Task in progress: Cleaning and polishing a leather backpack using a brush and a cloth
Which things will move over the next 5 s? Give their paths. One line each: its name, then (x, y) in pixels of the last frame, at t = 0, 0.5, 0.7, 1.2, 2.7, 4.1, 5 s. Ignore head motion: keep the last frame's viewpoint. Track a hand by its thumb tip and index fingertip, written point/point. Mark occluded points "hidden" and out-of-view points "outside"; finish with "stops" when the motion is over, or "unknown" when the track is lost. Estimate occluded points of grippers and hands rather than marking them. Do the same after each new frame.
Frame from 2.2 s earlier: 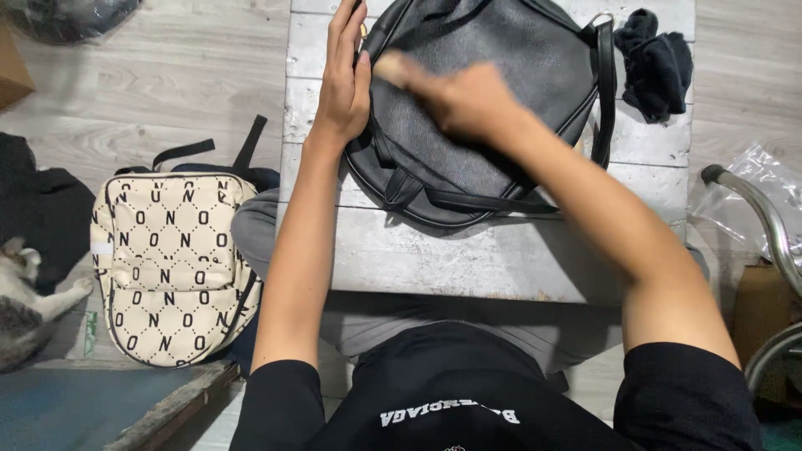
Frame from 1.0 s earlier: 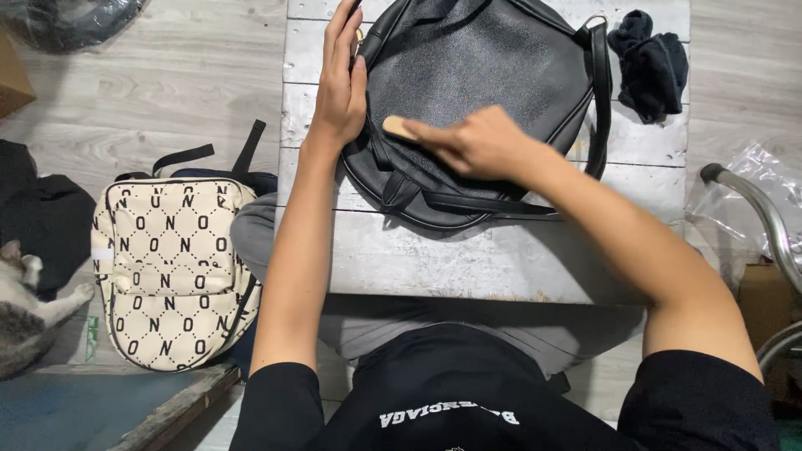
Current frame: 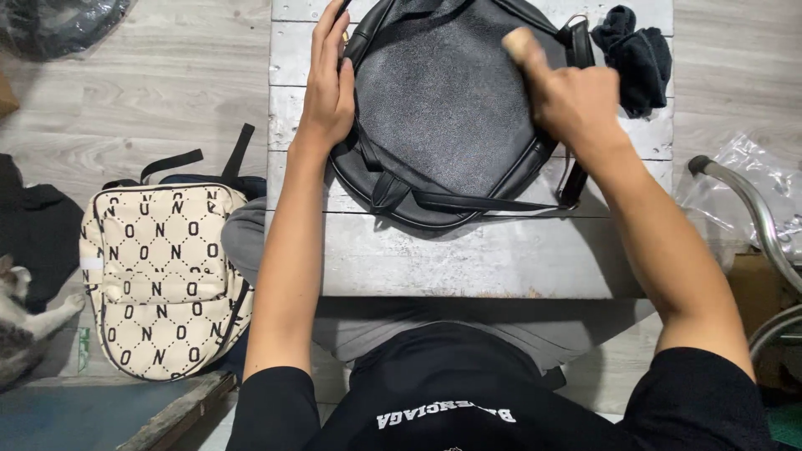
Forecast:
wooden-handled brush: (536, 70) (540, 111) (506, 164) (576, 96) (476, 156) (454, 192) (622, 111)
left hand: (345, 56)/(348, 12) (342, 61)/(350, 12) (343, 60)/(353, 14) (339, 69)/(354, 22) (341, 69)/(357, 25) (316, 35)/(321, 10) (329, 41)/(320, 3)
right hand: (543, 84)/(519, 35) (553, 134)/(517, 84) (512, 180)/(471, 149) (581, 108)/(553, 75) (483, 171)/(442, 143) (459, 201)/(431, 175) (618, 119)/(629, 87)

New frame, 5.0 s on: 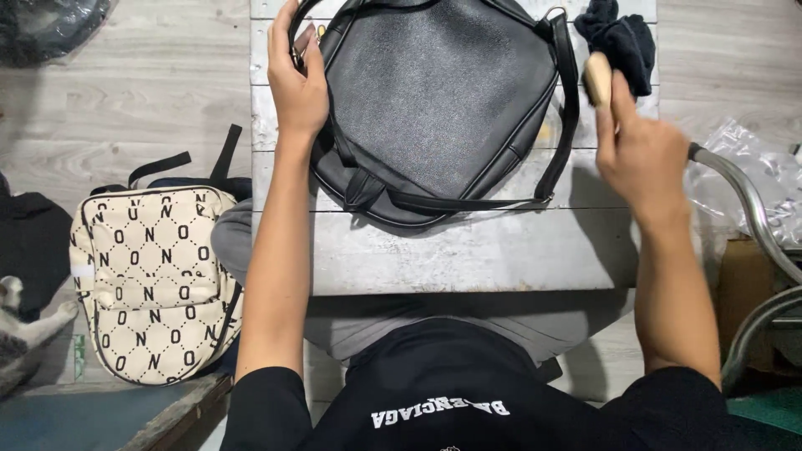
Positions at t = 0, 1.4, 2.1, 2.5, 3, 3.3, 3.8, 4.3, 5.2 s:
black leather backpack: (434, 103) (428, 103) (452, 96) (455, 98) (455, 94) (448, 100) (450, 98) (449, 99) (443, 94)
wooden-handled brush: (604, 100) (629, 131) (629, 131) (629, 131) (629, 131) (629, 131) (629, 131) (628, 129) (461, 121)
dark cloth: (620, 48) (341, 114) (464, 178) (397, 148) (475, 165) (521, 68) (605, 27) stops
left hand: (308, 39)/(297, 1) (317, 74)/(334, 92) (292, 55)/(324, 63) (296, 56)/(326, 67) (299, 52)/(328, 63) (324, 42)/(343, 75) (344, 70)/(310, 34) (344, 69)/(330, 39) (342, 63)/(326, 30)
right hand: (602, 109)/(611, 76) (348, 113)/(333, 104) (498, 183)/(470, 185) (404, 143)/(381, 142) (499, 158)/(474, 159) (531, 6)/outside (594, 32)/outside (614, 144)/(665, 131) (475, 132)/(465, 100)

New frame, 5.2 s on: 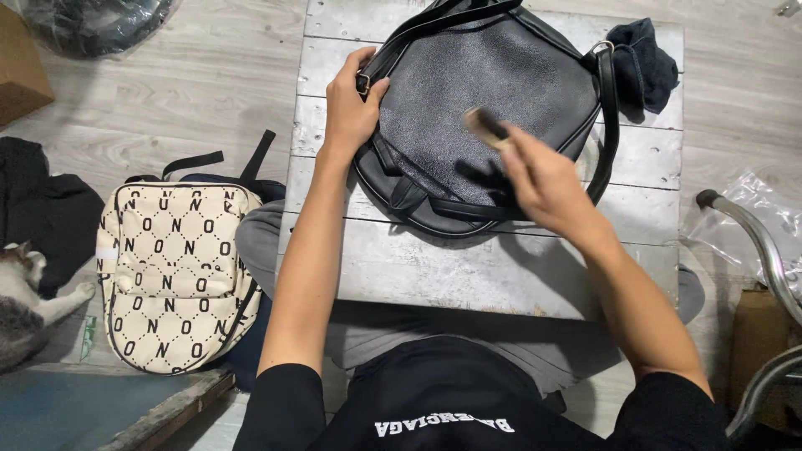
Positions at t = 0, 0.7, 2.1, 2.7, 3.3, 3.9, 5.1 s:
wooden-handled brush: (501, 143) hidden hidden hidden (409, 154) (413, 159) (429, 165)
left hand: (385, 82)/(375, 51) (379, 57)/(378, 41) (392, 72)/(385, 49) (385, 66)/(382, 48) (374, 61)/(377, 48) (366, 58)/(373, 51) (367, 57)/(375, 60)
right hand: (506, 156)/(500, 126) (394, 155)/(379, 125) (406, 162)/(395, 156) (407, 147)/(382, 115) (425, 168)/(394, 130) (442, 178)/(401, 139) (467, 175)/(416, 145)

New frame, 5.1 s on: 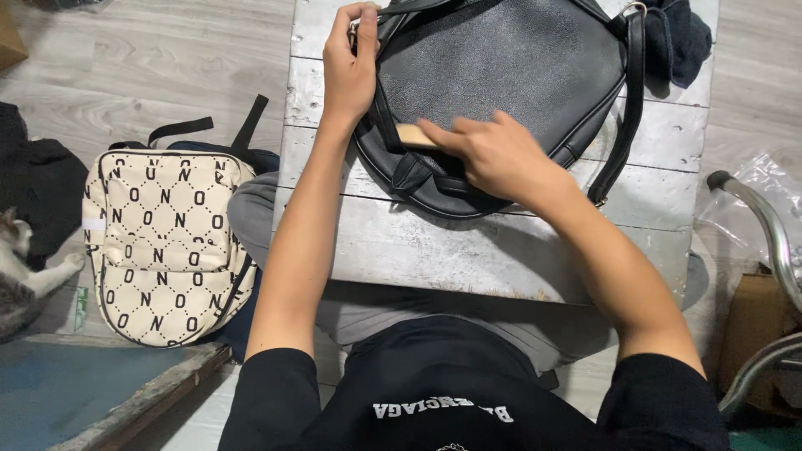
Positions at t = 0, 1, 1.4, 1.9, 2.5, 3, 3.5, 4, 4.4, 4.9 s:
black leather backpack: (491, 93) (491, 94) (490, 92) (490, 94) (490, 93) (490, 89) (491, 89) (488, 98) (478, 88) (419, 80)
wooden-handled brush: (436, 142) (490, 191) (500, 189) (467, 141) (423, 138) (428, 138) (436, 140) (642, 89) (665, 83) (624, 94)
left hand: (368, 14)/(378, 18) (374, 13)/(378, 26) (373, 13)/(380, 23) (373, 15)/(380, 21) (373, 13)/(380, 19) (372, 14)/(381, 18) (379, 13)/(385, 15) (425, 47)/(377, 25) (415, 27)/(358, 2) (347, 78)/(303, 94)
right hand: (476, 153)/(421, 118) (531, 190)/(474, 173) (541, 185)/(486, 169) (503, 157)/(455, 127) (433, 156)/(416, 120) (442, 160)/(420, 122) (449, 161)/(429, 121) (648, 98)/(640, 105) (629, 96)/(646, 125) (596, 106)/(617, 136)

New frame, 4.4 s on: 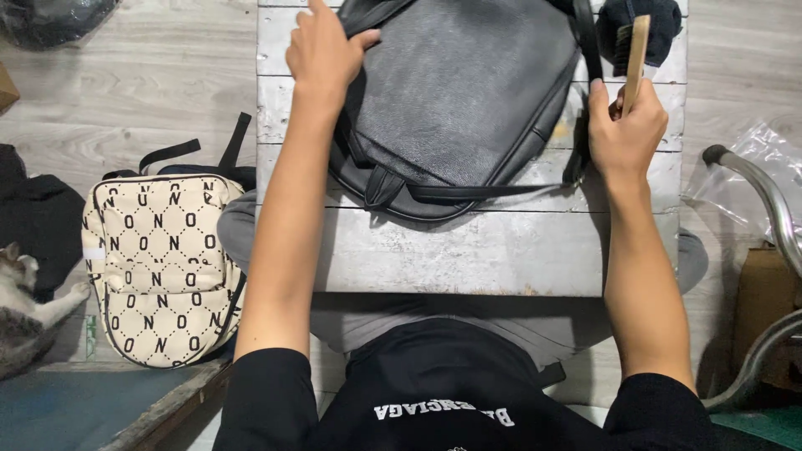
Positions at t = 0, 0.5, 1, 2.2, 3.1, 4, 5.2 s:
black leather backpack: (451, 88) (391, 85) (413, 101) (409, 86) (417, 87) (413, 93) (413, 93)
wooden-handled brush: (634, 65) (594, 81) (567, 97) (569, 91) (566, 93) (567, 93) (571, 121)
left hand: (379, 33)/(318, 15) (315, 91)/(275, 111) (383, 98)/(368, 69) (401, 198)/(394, 183) (513, 152)/(522, 149) (478, 132)/(506, 106) (489, 135)/(512, 98)
right hand: (600, 82)/(620, 110) (567, 96)/(592, 124) (523, 126)/(564, 141) (534, 109)/(562, 124) (545, 108)/(563, 123) (542, 109)/(567, 124) (613, 31)/(655, 0)

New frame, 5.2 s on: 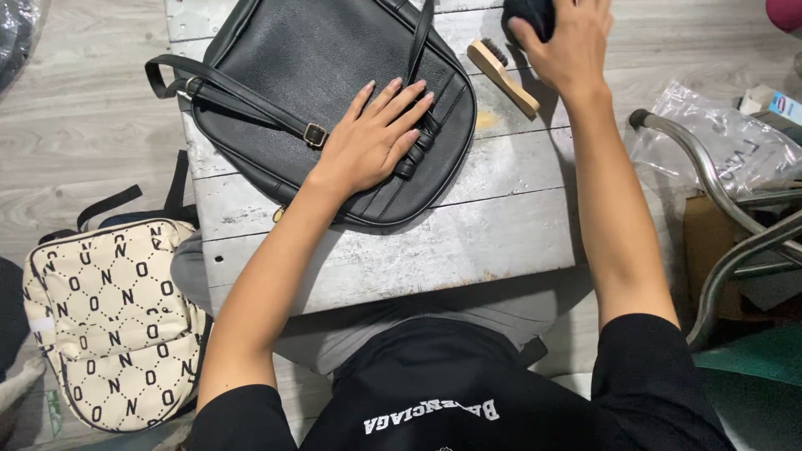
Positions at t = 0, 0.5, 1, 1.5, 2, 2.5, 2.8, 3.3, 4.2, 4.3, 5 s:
wooden-handled brush: (504, 78) (504, 78) (504, 78) (504, 78) (504, 78) (504, 78) (504, 78) (504, 78) (500, 110) (499, 110) (479, 146)
dark cloth: (530, 20) (480, 98) (437, 180) (408, 223) (409, 217) (412, 208) (429, 214) (519, 26) (513, 32) stops
right hand: (515, 20)/outside (486, 108)/(467, 79) (428, 199)/(421, 168) (399, 236)/(386, 211) (402, 235)/(390, 207) (419, 226)/(400, 190) (420, 217)/(412, 194) (531, 29)/(536, 10) (501, 124)/(508, 104) (503, 123)/(508, 100) (472, 176)/(467, 149)

